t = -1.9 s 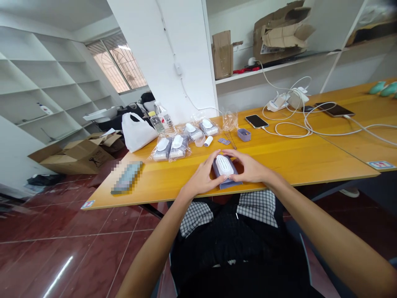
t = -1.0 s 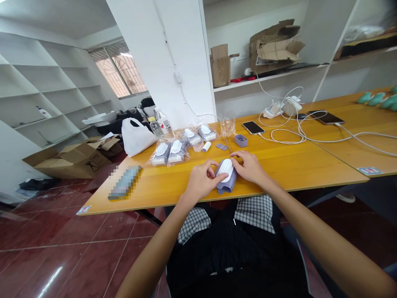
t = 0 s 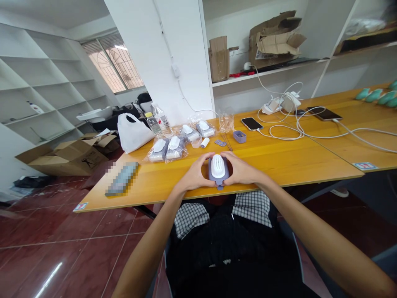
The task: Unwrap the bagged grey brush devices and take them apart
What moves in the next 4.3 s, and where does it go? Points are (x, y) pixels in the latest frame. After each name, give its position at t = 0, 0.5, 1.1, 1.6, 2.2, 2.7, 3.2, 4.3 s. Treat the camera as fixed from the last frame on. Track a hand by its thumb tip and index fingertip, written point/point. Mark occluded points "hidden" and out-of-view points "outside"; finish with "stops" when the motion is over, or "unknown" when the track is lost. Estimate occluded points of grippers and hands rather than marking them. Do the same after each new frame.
grey brush device shell: (218, 173) (219, 173) (227, 173) (223, 174) (221, 173) (219, 170) (214, 168) (218, 168)
white oval brush head: (218, 166) (219, 166) (227, 165) (222, 167) (219, 166) (218, 163) (217, 162) (221, 160)
left hand: (217, 185)/(216, 155) (217, 185)/(217, 156) (219, 179)/(214, 154) (221, 186)/(217, 165) (223, 182)/(219, 165) (222, 178)/(214, 163) (220, 179)/(217, 165) (218, 179)/(215, 159)
right hand: (222, 185)/(215, 158) (223, 184)/(215, 160) (240, 167)/(227, 157) (231, 166)/(229, 166) (221, 166)/(221, 171) (221, 164)/(220, 169) (212, 171)/(220, 150) (217, 170)/(218, 151)

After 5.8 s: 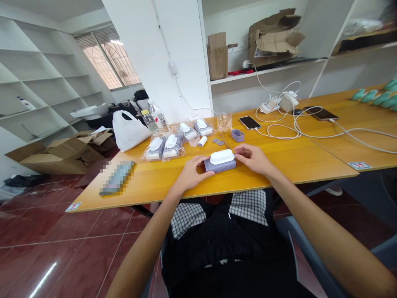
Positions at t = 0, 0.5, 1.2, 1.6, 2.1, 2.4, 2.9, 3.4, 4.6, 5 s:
left hand: (214, 173)/(212, 159) (214, 173)/(213, 159) (215, 176)/(212, 157) (215, 175)/(213, 158) (218, 176)/(216, 161) stops
right hand: (233, 156)/(231, 153) (229, 163)/(227, 150) (228, 161)/(227, 159) (229, 158)/(231, 159) (232, 157)/(233, 159) (226, 165)/(225, 159) (226, 163)/(225, 165) (227, 159)/(228, 163) stops

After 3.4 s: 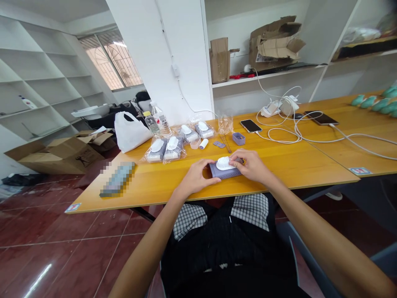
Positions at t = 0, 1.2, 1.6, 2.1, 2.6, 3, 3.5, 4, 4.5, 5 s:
grey brush device shell: (225, 171) (227, 170) (226, 172) (227, 172) (224, 170) (214, 160) (213, 154) (217, 144) (214, 143) (214, 143)
white oval brush head: (226, 163) (227, 162) (227, 163) (230, 163) (232, 157) (256, 151) (255, 146) (253, 145) (249, 138) (249, 138)
left hand: (221, 181)/(217, 164) (221, 181)/(219, 165) (220, 181)/(217, 166) (220, 181)/(220, 167) (220, 180)/(216, 163) (219, 175)/(212, 160) (216, 167)/(212, 155) (220, 154)/(216, 145) (213, 164)/(211, 149) (209, 172)/(207, 163)
right hand: (229, 162)/(229, 166) (231, 160)/(231, 164) (230, 161)/(230, 165) (227, 170)/(224, 157) (227, 162)/(228, 154) (252, 152)/(257, 153) (250, 156)/(252, 144) (251, 154)/(251, 141) (251, 144)/(250, 137) (234, 166)/(237, 155)

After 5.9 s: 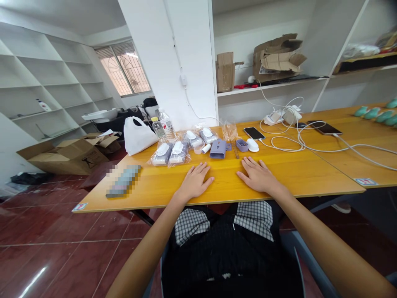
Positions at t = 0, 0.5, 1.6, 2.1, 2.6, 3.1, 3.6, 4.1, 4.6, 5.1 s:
grey device with white brush: (178, 152) (178, 152) (189, 178) (203, 183) (202, 182) (210, 179) (213, 170) (219, 165) (258, 156) (246, 165)
clear plastic bag: (179, 154) (179, 154) (193, 178) (209, 182) (208, 181) (211, 180) (212, 171) (217, 165) (199, 124) (224, 122)
translucent end cap: hidden hidden hidden hidden hidden hidden (190, 167) (197, 163) (236, 157) (227, 168)
left hand: (213, 179)/(210, 168) (190, 168)/(187, 157) (185, 193)/(193, 164) (197, 197)/(206, 169) (192, 200)/(200, 170) (198, 193)/(205, 164) (202, 185)/(202, 158) (204, 178)/(202, 151) (188, 137)/(182, 138) (222, 116)/(218, 119)

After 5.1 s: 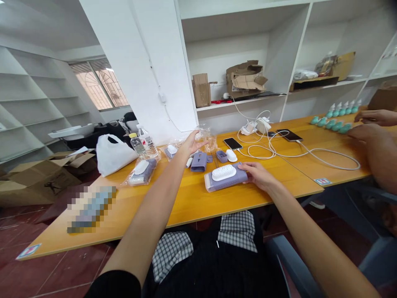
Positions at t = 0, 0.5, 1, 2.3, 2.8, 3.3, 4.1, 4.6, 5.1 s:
grey device with white brush: (226, 177) (219, 177) (202, 185) (202, 185) (203, 186) (203, 186) (203, 186) (206, 195) (206, 197)
clear plastic bag: (203, 137) (206, 143) stops
translucent end cap: (208, 182) (201, 182) (183, 188) (183, 190) (184, 191) (184, 191) (184, 191) (186, 199) (185, 202)
left hand: (201, 131)/(198, 133) (205, 144)/(206, 143) (192, 197)/(189, 174) (188, 202)/(182, 181) (179, 198)/(181, 186) (181, 198)/(182, 185) (187, 205)/(187, 184) (190, 211)/(188, 186) (187, 214)/(188, 193)
right hand: (236, 166)/(238, 168) (230, 169)/(228, 166) (214, 179)/(213, 170) (216, 194)/(213, 171) (224, 187)/(224, 174) (224, 188)/(225, 176) (224, 190)/(222, 174) (218, 206)/(213, 183) (220, 205)/(214, 183)

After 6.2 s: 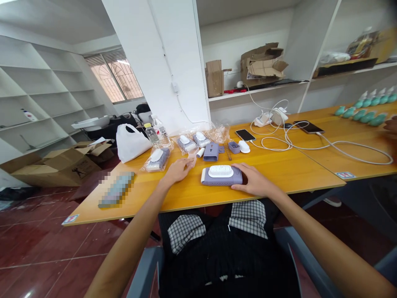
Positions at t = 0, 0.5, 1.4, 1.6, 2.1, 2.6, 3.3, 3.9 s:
left hand: (193, 165)/(195, 161) (188, 181)/(185, 171) (188, 183)/(188, 174) (188, 183)/(189, 174) (188, 183)/(189, 174) (188, 183)/(189, 173) (209, 186)/(205, 167) (209, 187)/(205, 170)
right hand: (232, 186)/(230, 166) (240, 175)/(236, 156) (243, 173)/(240, 164) (243, 173)/(239, 164) (243, 174)/(240, 165) (244, 171)/(239, 165) (229, 190)/(225, 165) (228, 185)/(226, 165)

